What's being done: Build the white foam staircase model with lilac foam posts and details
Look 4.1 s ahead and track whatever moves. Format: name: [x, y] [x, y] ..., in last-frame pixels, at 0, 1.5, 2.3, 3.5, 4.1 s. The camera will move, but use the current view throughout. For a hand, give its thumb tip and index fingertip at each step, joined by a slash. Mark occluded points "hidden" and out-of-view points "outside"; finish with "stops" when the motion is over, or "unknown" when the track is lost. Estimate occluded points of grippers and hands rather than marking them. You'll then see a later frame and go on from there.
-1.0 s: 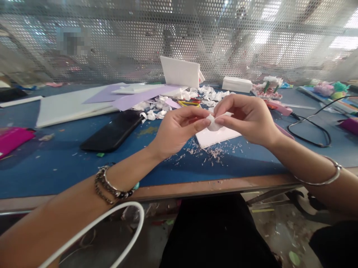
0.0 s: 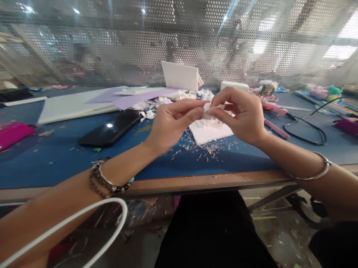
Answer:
left hand: [204, 112]/[207, 104] [207, 114]/[205, 114] [202, 114]/[207, 105] [204, 119]/[208, 103] [206, 123]/[212, 108]
right hand: [208, 112]/[214, 113] [214, 115]/[205, 116] [208, 113]/[210, 113] [209, 113]/[211, 112] [208, 116]/[212, 116]

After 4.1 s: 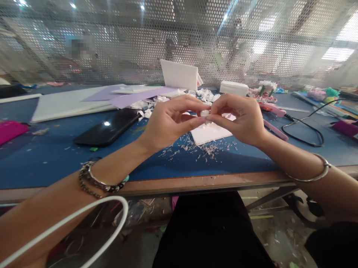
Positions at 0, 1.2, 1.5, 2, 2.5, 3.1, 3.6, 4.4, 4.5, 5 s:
small rolled white foam piece: [205, 115] [208, 120] [208, 120] [203, 112] [199, 105] [201, 110] [201, 109] [203, 112] [202, 112] [207, 118]
pink hot glue gun: [273, 109] [273, 109] [271, 107] [293, 66] [262, 65] [246, 75] [245, 75] [278, 91] [272, 102] [281, 107]
left hand: [205, 124]/[211, 109] [203, 128]/[211, 124] [203, 127]/[210, 126] [197, 119]/[206, 117] [195, 113]/[201, 114] [198, 115]/[202, 115] [197, 113]/[203, 113] [199, 119]/[200, 112] [199, 119]/[198, 111] [206, 123]/[203, 117]
right hand: [207, 117]/[211, 118] [276, 109]/[289, 107] [272, 111]/[284, 111] [289, 81]/[298, 87] [254, 94]/[267, 80] [248, 101]/[255, 84] [247, 101]/[254, 84] [272, 98]/[286, 103] [270, 106]/[285, 108] [243, 102]/[244, 101]

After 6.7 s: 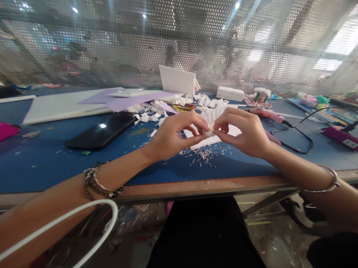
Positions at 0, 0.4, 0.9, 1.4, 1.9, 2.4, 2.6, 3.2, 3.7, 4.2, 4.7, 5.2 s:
left hand: [205, 138]/[209, 133] [206, 138]/[209, 134] [206, 140]/[208, 131] [207, 139]/[202, 126] [210, 142]/[209, 123] [209, 139]/[206, 120] [208, 137]/[206, 115] [209, 141]/[209, 117] [209, 136]/[204, 113] [208, 136]/[205, 113] [209, 133]/[211, 126] [210, 134]/[209, 127]
right hand: [216, 130]/[216, 132] [218, 127]/[219, 130] [212, 140]/[211, 134] [213, 139]/[213, 136] [210, 138]/[215, 135] [216, 131]/[214, 133] [223, 121]/[219, 126] [206, 140]/[209, 133] [214, 130]/[211, 137] [209, 133]/[213, 137] [218, 127]/[214, 134] [213, 132]/[213, 130]

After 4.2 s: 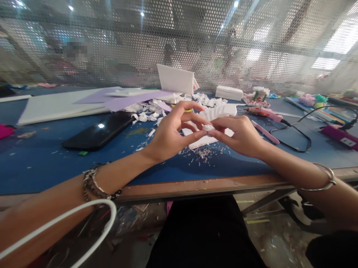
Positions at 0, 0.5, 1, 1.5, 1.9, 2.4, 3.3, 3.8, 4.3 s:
left hand: [207, 135]/[203, 112] [207, 132]/[210, 125] [209, 134]/[208, 126] [209, 138]/[211, 128] [209, 137]/[208, 136] [206, 138]/[207, 138] [207, 138]/[207, 125] [206, 133]/[205, 125] [208, 129]/[202, 129]
right hand: [207, 132]/[212, 137] [216, 126]/[213, 133] [212, 131]/[211, 130] [213, 131]/[213, 134] [214, 133]/[214, 135] [210, 133]/[211, 134] [207, 132]/[208, 127] [210, 138]/[205, 120] [207, 137]/[204, 124]

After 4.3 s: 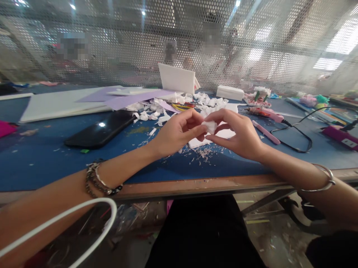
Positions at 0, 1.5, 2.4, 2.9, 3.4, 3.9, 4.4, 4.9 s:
small rolled white foam piece: [210, 127] [202, 120] [177, 97] [173, 94] [172, 91] [167, 88] [167, 90] [172, 106]
scissors with yellow and red handles: [182, 106] [182, 106] [182, 106] [182, 106] [185, 96] [189, 82] [185, 80] [179, 73]
left hand: [209, 128]/[203, 128] [202, 125]/[198, 119] [174, 94]/[172, 96] [166, 91]/[165, 90] [165, 91]/[167, 89] [160, 87]/[162, 89] [166, 95]/[171, 83] [171, 112]/[175, 109]
right hand: [208, 136]/[205, 123] [264, 83]/[262, 73] [209, 105]/[210, 104] [180, 107]/[180, 102] unknown

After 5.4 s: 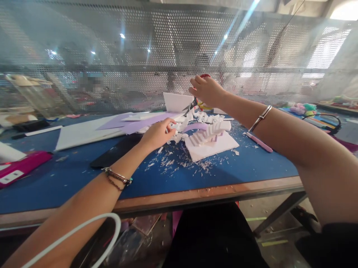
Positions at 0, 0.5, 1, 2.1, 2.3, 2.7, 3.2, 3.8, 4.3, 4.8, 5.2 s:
small rolled white foam piece: [175, 127] [177, 127] [175, 129] [180, 115] [181, 116] [182, 117] [185, 119] [185, 118] [186, 121] stops
scissors with yellow and red handles: [196, 100] [180, 106] [204, 90] [206, 126] [205, 128] [203, 133] [203, 134] [201, 135] [203, 136] [206, 133] [221, 110]
left hand: [176, 132]/[177, 127] [183, 132]/[181, 126] [174, 125]/[174, 127] [179, 120]/[180, 116] [178, 120]/[180, 117] [182, 122]/[181, 119] [184, 125]/[180, 123] [182, 123]/[180, 123] [183, 124]/[182, 125] [184, 124]/[181, 124] [185, 125]/[184, 121]
right hand: [199, 94]/[192, 91] [186, 103]/[179, 93] [206, 88]/[209, 83] [202, 136]/[214, 125] [201, 136]/[214, 129] [197, 141]/[211, 133] [196, 143]/[212, 136] [194, 142]/[215, 140] [194, 138]/[215, 140] [196, 135]/[216, 139] [215, 112]/[228, 121]

